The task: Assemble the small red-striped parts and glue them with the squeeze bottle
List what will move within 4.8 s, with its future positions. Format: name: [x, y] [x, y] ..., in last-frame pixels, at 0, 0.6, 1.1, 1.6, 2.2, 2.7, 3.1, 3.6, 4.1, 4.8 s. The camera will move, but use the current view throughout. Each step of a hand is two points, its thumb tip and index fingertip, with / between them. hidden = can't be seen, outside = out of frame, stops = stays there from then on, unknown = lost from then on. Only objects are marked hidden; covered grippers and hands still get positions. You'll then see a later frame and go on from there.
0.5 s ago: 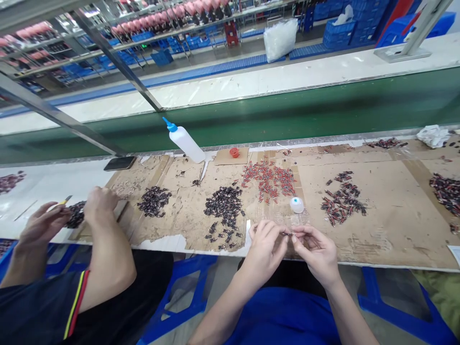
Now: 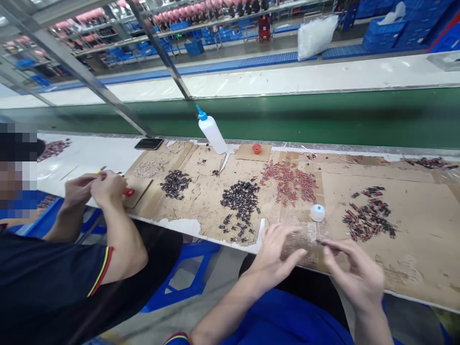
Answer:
small squeeze bottle with blue tip: [318, 213] [318, 213] [318, 213] [318, 213] [338, 220] [332, 228] [324, 227] [325, 228] [331, 227] [331, 216]
small black part: hidden hidden hidden hidden [276, 202] [293, 226] stops
left hand: [299, 247]/[299, 232] [257, 216]/[247, 195] [262, 207]/[260, 189] [270, 210]/[266, 189] [272, 204]/[278, 205] [287, 227]/[292, 221] [287, 226]/[292, 220] [288, 226]/[291, 221] [288, 226]/[292, 221] [280, 204]/[283, 207]
right hand: [325, 250]/[322, 245] [351, 225]/[350, 219] [334, 230]/[332, 221] [310, 223]/[320, 206] [328, 224]/[336, 221] [328, 222]/[329, 228] [318, 223]/[324, 234] [320, 223]/[326, 235] [327, 221]/[330, 229] [322, 222]/[355, 220]

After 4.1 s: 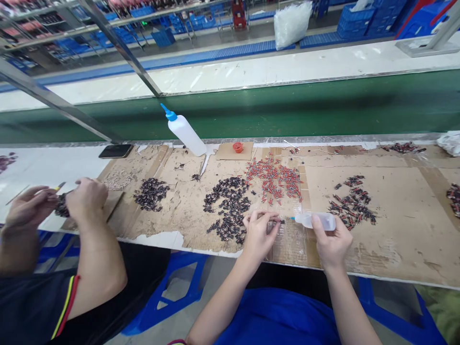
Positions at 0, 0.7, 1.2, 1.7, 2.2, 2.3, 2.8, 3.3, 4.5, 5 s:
small squeeze bottle with blue tip: [316, 221] [315, 210] stops
small black part: [282, 221] [281, 221] [281, 221] [282, 222] [286, 224] [288, 224] [291, 229] [292, 232] [300, 234] hidden
small red-striped part: hidden hidden [287, 224] [293, 224] [290, 224] [292, 225] [294, 229] [296, 232] [305, 236] hidden
left hand: [276, 224]/[279, 218] [267, 202]/[270, 204] [282, 227]/[287, 226] [276, 221]/[282, 222] [281, 224]/[285, 225] [284, 227]/[288, 225] [289, 235]/[291, 233] [289, 237]/[292, 237] [283, 236]/[288, 227] [243, 227]/[248, 232]
right hand: [312, 216]/[316, 223] [308, 216]/[339, 211] [286, 229]/[287, 225] [294, 226]/[291, 224] [293, 227]/[289, 224] [294, 226]/[291, 225] [294, 231]/[293, 232] [295, 237]/[295, 234] [307, 237]/[311, 234] [310, 218]/[323, 204]

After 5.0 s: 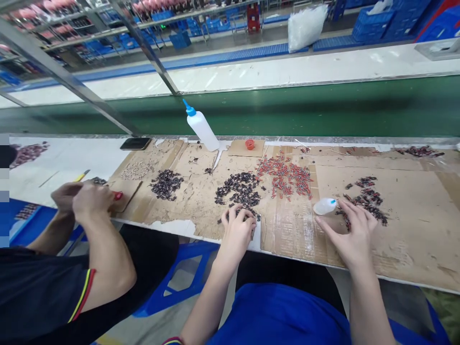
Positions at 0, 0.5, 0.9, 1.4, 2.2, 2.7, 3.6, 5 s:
small squeeze bottle with blue tip: [325, 206] [341, 214] [356, 223] [327, 221] [317, 216] [318, 217] [323, 207] [325, 210]
left hand: [252, 222]/[257, 227] [279, 220]/[290, 221] [294, 218]/[291, 217] [282, 216]/[287, 216] [285, 217]/[288, 217] [285, 216]/[288, 216] [271, 199]/[274, 200] [288, 218]/[296, 219]

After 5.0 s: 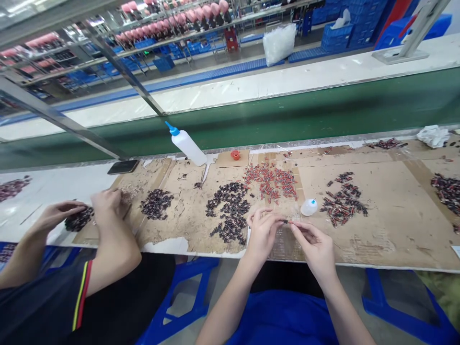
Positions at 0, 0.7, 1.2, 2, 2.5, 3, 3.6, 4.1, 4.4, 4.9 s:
small squeeze bottle with blue tip: [309, 207] [309, 207] [309, 207] [309, 207] [309, 207] [309, 207] [328, 204] [327, 214] [312, 223] [306, 223]
small black part: [285, 221] [287, 227] [289, 228] [294, 229] hidden hidden hidden hidden hidden hidden
small red-striped part: [290, 222] [290, 226] [292, 227] [297, 230] hidden hidden hidden hidden hidden hidden
small black part: hidden hidden hidden hidden hidden hidden [251, 225] [282, 228] stops
left hand: [277, 220]/[284, 220] [282, 225]/[288, 228] [286, 228]/[292, 228] [289, 233]/[294, 234] [251, 222]/[258, 221] [244, 223]/[253, 222] [247, 226]/[250, 229] [279, 231]/[279, 232] [277, 233]/[277, 226] [276, 232]/[278, 228]
right hand: [291, 227]/[290, 225] [290, 231]/[286, 230] [291, 231]/[291, 226] [296, 232]/[297, 224] [340, 213]/[339, 208] [302, 210]/[309, 205] [321, 210]/[328, 206] [325, 210]/[326, 212] [306, 219]/[309, 221] [299, 219]/[303, 225]

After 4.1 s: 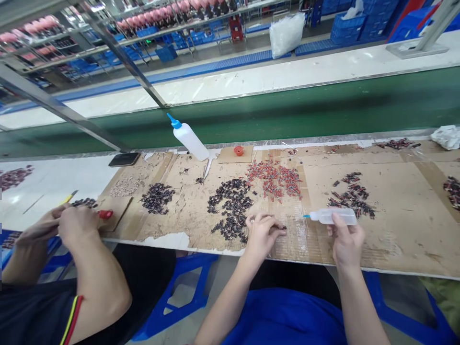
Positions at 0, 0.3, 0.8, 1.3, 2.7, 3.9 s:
small squeeze bottle with blue tip: [333, 217] [317, 224] [311, 224] [310, 224] [308, 209] [308, 208]
left hand: [282, 231]/[282, 231] [280, 233]/[280, 225] [279, 231]/[281, 228] [279, 231]/[281, 228] [270, 199]/[273, 201] [282, 217]/[288, 219]
right hand: [332, 212]/[332, 214] [311, 221]/[314, 222] [304, 220]/[308, 226] [306, 219]/[309, 228] [299, 214]/[320, 203] [292, 226]/[291, 222]

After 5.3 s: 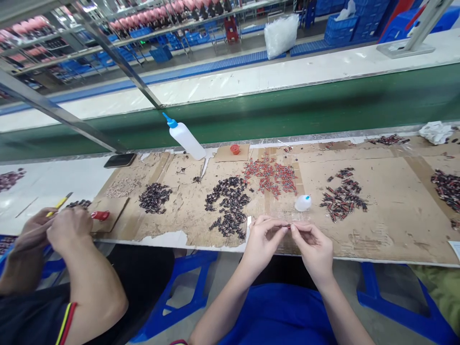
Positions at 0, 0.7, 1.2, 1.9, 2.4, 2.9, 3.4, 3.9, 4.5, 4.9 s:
small squeeze bottle with blue tip: [303, 202] [303, 202] [303, 202] [321, 206] [315, 212] [302, 214] [301, 214] [312, 212] [308, 202] [307, 202]
small black part: [288, 226] [301, 226] hidden hidden hidden hidden hidden hidden hidden hidden
small red-striped part: [291, 225] [304, 225] hidden hidden hidden hidden hidden hidden hidden hidden
left hand: [285, 228]/[289, 226] [296, 231]/[301, 225] [238, 230]/[245, 228] [272, 217]/[277, 218] [277, 223]/[278, 214] [274, 220]/[279, 215] [275, 220]/[278, 216] [275, 220]/[278, 216] [278, 199]/[278, 201] [275, 200]/[279, 201]
right hand: [291, 227]/[290, 231] [305, 230]/[302, 226] [305, 210]/[314, 194] [312, 213]/[321, 207] [309, 209]/[310, 213] [295, 211]/[301, 223] [295, 211]/[300, 223] [306, 208]/[307, 212] [299, 206]/[320, 207] [304, 224]/[308, 223]

